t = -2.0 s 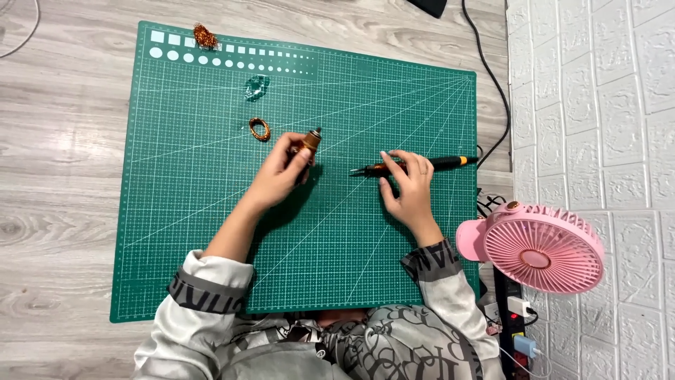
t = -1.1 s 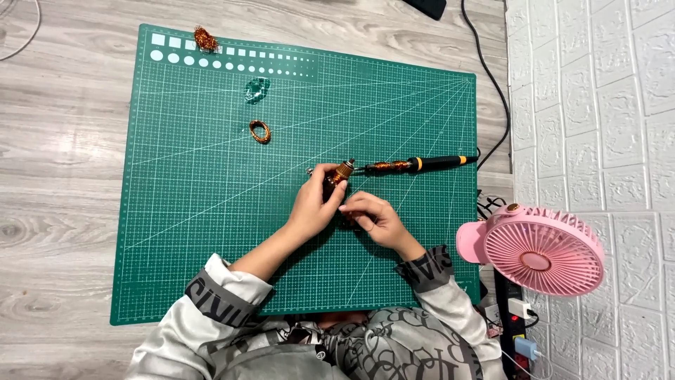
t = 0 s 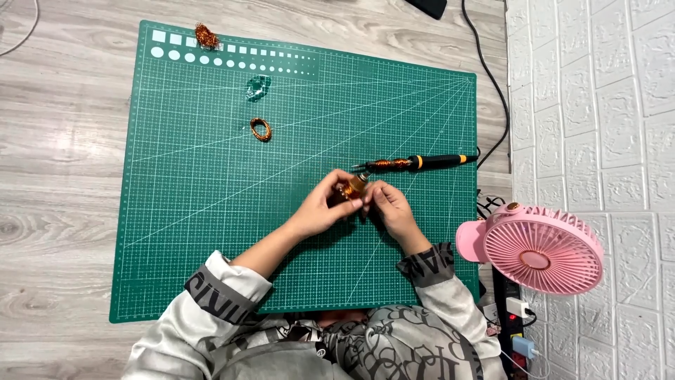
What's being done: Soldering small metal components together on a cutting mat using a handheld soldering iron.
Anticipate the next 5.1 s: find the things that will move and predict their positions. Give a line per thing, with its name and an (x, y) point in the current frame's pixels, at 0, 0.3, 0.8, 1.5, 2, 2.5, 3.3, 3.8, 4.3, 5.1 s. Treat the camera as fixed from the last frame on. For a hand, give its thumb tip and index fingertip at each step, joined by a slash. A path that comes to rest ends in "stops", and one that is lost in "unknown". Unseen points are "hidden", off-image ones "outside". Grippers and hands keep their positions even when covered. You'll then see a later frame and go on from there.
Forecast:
copper-wound motor armature: (346, 193) (354, 209) (351, 227) (341, 208) (344, 196) (333, 182) (333, 188) stops
left hand: (360, 203)/(357, 182) (363, 225)/(363, 200) (354, 231)/(366, 217) (351, 206)/(352, 199) (343, 206)/(341, 188) (346, 194)/(332, 174) (334, 171)/(336, 171) (330, 167)/(330, 171) (334, 175)/(330, 172) (330, 173)/(329, 172)
right hand: (378, 186)/(368, 201) (378, 186)/(373, 200) (368, 191)/(361, 206) (376, 201)/(365, 205) (367, 207)/(358, 210) (366, 205)/(357, 208) (373, 193)/(360, 202) stops

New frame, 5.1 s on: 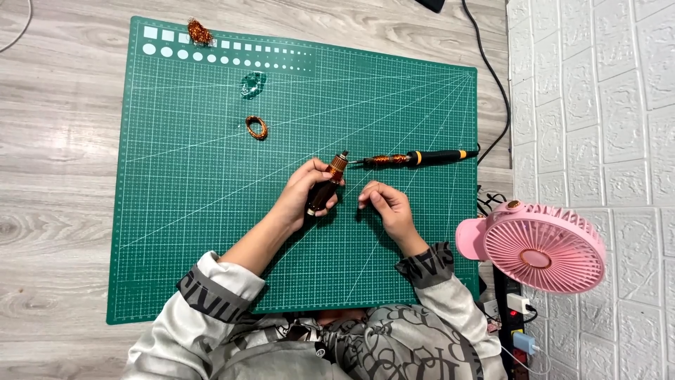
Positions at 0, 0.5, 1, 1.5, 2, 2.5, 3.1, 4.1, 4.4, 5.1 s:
copper-wound motor armature: (327, 185) (329, 190) (329, 186) (329, 185) (336, 201) (344, 231) (337, 203) (336, 187) (337, 188) (327, 178)
left hand: (328, 171)/(327, 170) (327, 176)/(333, 179) (330, 170)/(331, 177) (333, 171)/(332, 175) (346, 195)/(343, 193) (353, 242)/(353, 222) (348, 214)/(343, 195) (352, 194)/(339, 177) (349, 186)/(341, 177) (341, 182)/(330, 171)
right hand: (371, 191)/(359, 202) (375, 185)/(363, 201) (374, 186)/(363, 200) (375, 184)/(364, 199) (373, 186)/(366, 202) (363, 198)/(359, 213) (359, 207)/(348, 207) (373, 198)/(358, 193) (371, 198)/(357, 192) (379, 196)/(370, 191)

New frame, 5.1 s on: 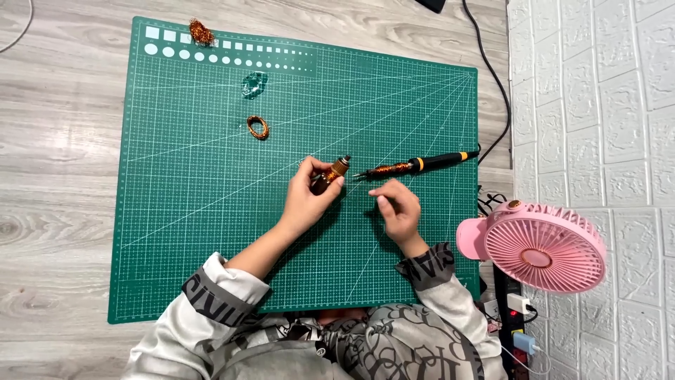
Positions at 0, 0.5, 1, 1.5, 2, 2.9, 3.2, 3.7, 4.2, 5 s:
copper-wound motor armature: (327, 177) (334, 183) (339, 189) (307, 166) (278, 145) (279, 151) (272, 151) (255, 139) (244, 132) (230, 127)
black and yellow soldering iron: (416, 165) (416, 165) (416, 165) (416, 167) (416, 168) (428, 167) (413, 168) (401, 180) (400, 169) (385, 202)
left hand: (341, 181)/(330, 170) (350, 191)/(335, 174) (351, 196)/(342, 183) (320, 163)/(310, 157) (284, 136)/(272, 137) (297, 149)/(277, 142) (293, 147)/(271, 140) (271, 134)/(249, 130) (259, 127)/(240, 124) (244, 119)/(222, 120)
right hand: (379, 195)/(370, 191) (365, 194)/(359, 192) (364, 192)/(367, 196) (379, 177)/(387, 149) (390, 171)/(392, 163) (406, 159)/(412, 154) (382, 170)/(385, 156) (364, 190)/(369, 178) (383, 178)/(388, 158) (364, 207)/(373, 196)

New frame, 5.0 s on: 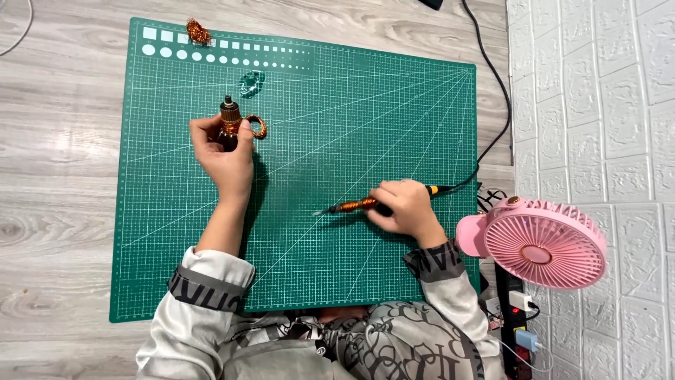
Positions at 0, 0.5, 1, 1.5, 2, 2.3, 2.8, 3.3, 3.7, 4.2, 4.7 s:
copper-wound motor armature: (230, 128) (231, 128) (200, 122) (183, 119) (194, 121) (174, 116) (174, 117) (140, 117) (129, 114) (159, 114) (139, 244)
black and yellow soldering iron: (384, 201) (383, 214) (413, 168) (384, 192) (373, 228) (388, 211) (427, 167) (400, 169) (393, 201) (436, 180) (430, 169)
left hand: (243, 119)/(221, 120) (246, 119)/(222, 119) (212, 114)/(192, 116) (196, 109)/(174, 113) (214, 107)/(187, 110) (189, 106)/(164, 110) (187, 106)/(162, 110) (155, 107)/(130, 112) (146, 106)/(122, 109) (175, 103)/(147, 106) (155, 230)/(117, 246)
right hand: (364, 206)/(373, 196) (362, 233)/(375, 212) (399, 167)/(411, 153) (362, 198)/(370, 179) (351, 247)/(372, 225) (376, 226)/(382, 198) (414, 162)/(430, 158) (388, 175)/(387, 161) (381, 218)/(381, 199) (425, 182)/(428, 165) (412, 163)/(420, 153)

